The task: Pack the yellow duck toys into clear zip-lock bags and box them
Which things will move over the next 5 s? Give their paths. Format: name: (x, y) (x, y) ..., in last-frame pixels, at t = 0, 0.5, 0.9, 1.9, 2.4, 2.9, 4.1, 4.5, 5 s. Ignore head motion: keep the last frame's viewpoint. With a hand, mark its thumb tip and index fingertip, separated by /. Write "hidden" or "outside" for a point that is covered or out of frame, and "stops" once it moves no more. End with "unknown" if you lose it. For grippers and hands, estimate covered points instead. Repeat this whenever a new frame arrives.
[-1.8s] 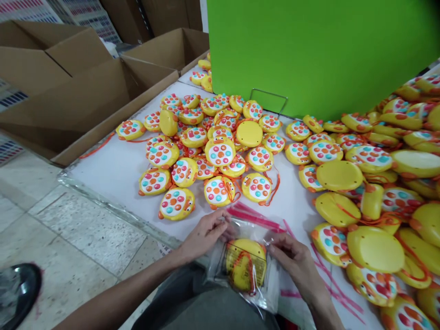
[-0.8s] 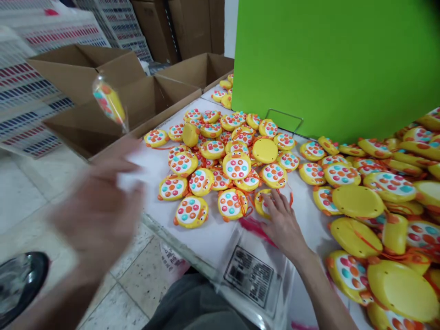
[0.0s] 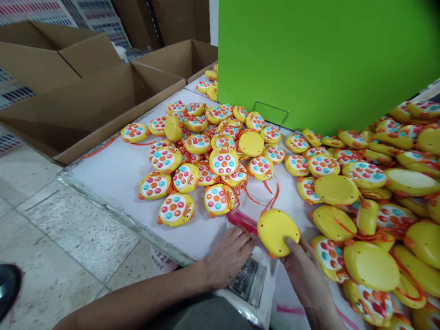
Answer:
yellow duck toy: (278, 232) (271, 277) (266, 242) (237, 281) (242, 282) (241, 275) (60, 95) hidden hidden
yellow duck toy: (261, 168) (261, 168) (261, 168) (261, 168) (261, 168) (261, 168) (261, 168) (265, 172) (269, 243)
clear zip-lock bag: (247, 273) (243, 277) (246, 281) (237, 279) (243, 275) (241, 271) (56, 94) hidden hidden
left hand: (252, 252)/(255, 247) (243, 253)/(250, 238) (249, 263)/(250, 260) (239, 237)/(244, 242) (237, 243)/(244, 252) (235, 239)/(237, 241) (179, 211)/(185, 202) (252, 260)/(256, 243) (248, 249)/(249, 239)
right hand: (287, 235)/(284, 221) (277, 294)/(274, 263) (272, 264)/(278, 239) (250, 252)/(247, 245) (269, 247)/(268, 249) (314, 286)/(309, 278) (265, 195)/(262, 178) (261, 176)/(265, 162) (270, 250)/(279, 236)

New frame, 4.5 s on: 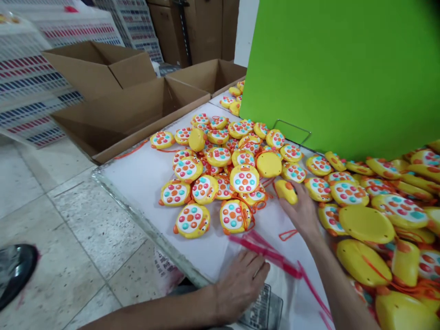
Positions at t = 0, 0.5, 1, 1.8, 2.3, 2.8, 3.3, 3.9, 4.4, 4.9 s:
yellow duck toy: (285, 192) (290, 272) (292, 275) (260, 285) (250, 311) (253, 310) (258, 295) (256, 297) (141, 102) hidden
yellow duck toy: (269, 164) (269, 164) (269, 164) (269, 164) (269, 164) (269, 164) (269, 164) (269, 164) (269, 164) (285, 187)
clear zip-lock bag: (265, 295) (267, 301) (266, 303) (263, 308) (264, 323) (269, 321) (283, 312) (277, 312) (141, 98) hidden
left hand: (266, 287)/(272, 269) (263, 274)/(264, 262) unknown
right hand: (281, 196)/(286, 182) (291, 281)/(301, 267) (305, 289)/(294, 265) (279, 287)/(268, 268) (262, 266)/(256, 266) (293, 265)/(291, 265) (329, 316)/(324, 303) (291, 282)/(285, 289) (301, 218)/(306, 207) (281, 190)/(290, 185)

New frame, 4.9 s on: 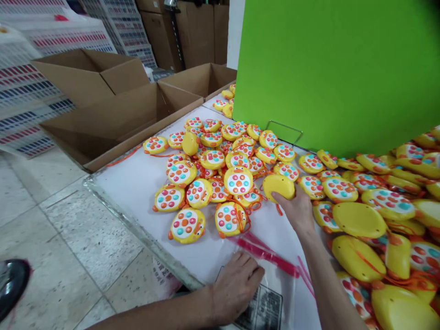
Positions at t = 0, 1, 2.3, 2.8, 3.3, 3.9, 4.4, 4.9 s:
yellow duck toy: (278, 188) (281, 270) (245, 316) (255, 314) (257, 307) (256, 305) (143, 161) hidden
clear zip-lock bag: (263, 295) outside outside (264, 322) (273, 315) (264, 313) (132, 162) hidden
left hand: (258, 282)/(264, 274) (259, 290)/(262, 287) (241, 267)/(252, 277) (246, 262)/(250, 274) (246, 262)/(246, 265) (235, 258)/(239, 267) (102, 202)/(87, 206) (246, 316)/(251, 295)
right hand: (275, 191)/(284, 185) (296, 289)/(294, 261) (253, 265)/(246, 255) (306, 286)/(308, 282) (330, 320)/(325, 311) (291, 293)/(286, 300) (253, 265)/(247, 255) (192, 244)/(178, 227)

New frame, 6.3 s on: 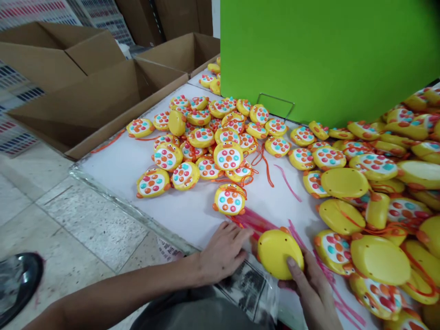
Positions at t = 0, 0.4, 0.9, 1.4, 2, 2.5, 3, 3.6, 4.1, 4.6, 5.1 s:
yellow duck toy: (280, 254) (290, 251) (263, 253) (249, 278) (244, 278) (252, 270) (252, 267) (244, 266) hidden hidden hidden
yellow duck toy: (230, 200) (230, 200) (230, 200) (230, 200) (230, 200) (230, 200) (230, 200) (230, 200) (230, 207) (285, 211) (295, 213)
clear zip-lock bag: (249, 282) (248, 280) (242, 279) (245, 275) (241, 276) (249, 267) (249, 264) (242, 265) hidden hidden hidden
clear zip-lock bag: hidden hidden hidden hidden hidden hidden hidden hidden hidden (249, 223) (184, 223)
left hand: (245, 252)/(252, 239) (247, 249)/(252, 246) (236, 248)/(244, 244) (240, 230)/(239, 239) (242, 236)/(247, 246) (234, 234)/(241, 243) (237, 234)/(242, 239) (223, 232)/(223, 239) unknown
right hand: (291, 256)/(290, 243) (304, 256)/(294, 239) (273, 262)/(273, 242) (263, 264)/(255, 261) (248, 237)/(241, 230) (324, 256)/(327, 257) (292, 250)/(291, 242) (280, 250)/(273, 258) (240, 219)/(223, 196) (288, 217)/(288, 201) (308, 215)/(301, 203)

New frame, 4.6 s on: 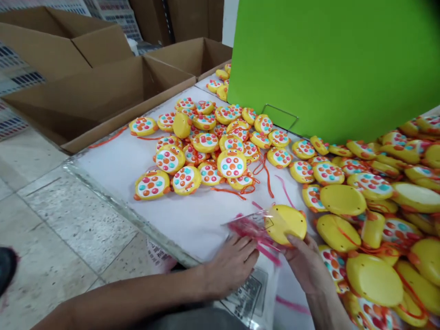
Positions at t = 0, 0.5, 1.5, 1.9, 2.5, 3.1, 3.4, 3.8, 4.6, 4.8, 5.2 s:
yellow duck toy: (285, 225) (296, 228) (335, 240) (368, 249) (311, 255) (293, 263) (306, 226) (289, 260) (264, 252) (264, 262) (251, 287)
clear zip-lock bag: (247, 234) (183, 230) (214, 227) (252, 281) (248, 280) (247, 281) (247, 277) (248, 277) (242, 287) (238, 294) (241, 284)
left hand: (256, 270)/(261, 255) (226, 222)/(232, 201) (226, 212)/(220, 218) (263, 243)/(253, 243) (245, 244)/(249, 228) (244, 278)/(249, 256) (246, 259)/(253, 250) (248, 259)/(250, 256) (248, 267)/(246, 268) (237, 253)/(238, 252) (242, 237)/(241, 246)
right hand: (289, 232)/(289, 215) (309, 231)/(301, 218) (340, 244)/(340, 228) (375, 252)/(371, 233) (315, 261)/(314, 243) (299, 267)/(299, 250) (316, 232)/(312, 213) (299, 262)/(295, 244) (266, 266)/(271, 237) (274, 275)/(273, 247) (258, 270)/(250, 264)

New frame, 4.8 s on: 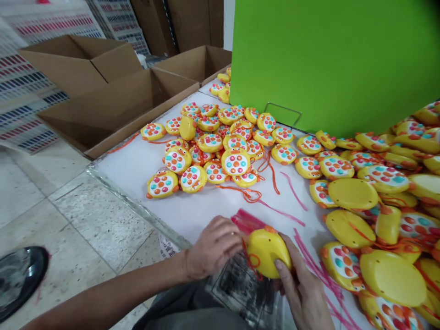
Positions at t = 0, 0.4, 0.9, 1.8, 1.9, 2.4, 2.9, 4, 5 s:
yellow duck toy: (269, 253) (256, 277) (247, 281) (253, 273) (252, 272) (251, 268) hidden hidden hidden
yellow duck toy: (236, 163) (236, 163) (236, 163) (236, 163) (236, 163) (236, 163) (236, 163) (294, 226) (280, 239)
clear zip-lock bag: (244, 282) (247, 274) (243, 278) (252, 269) (251, 268) (248, 269) hidden hidden hidden
left hand: (242, 244)/(243, 244) (246, 230)/(246, 238) (241, 239)/(249, 249) (239, 234)/(242, 237) (239, 233)/(242, 236) (232, 231)/(235, 237) unknown
right hand: (280, 265)/(279, 240) (264, 261)/(256, 257) (250, 235)/(244, 232) (312, 273)/(310, 266) (284, 257)/(283, 251) (281, 256)/(276, 264) (292, 224)/(299, 201) (300, 237)/(299, 220) (290, 248)/(287, 230)

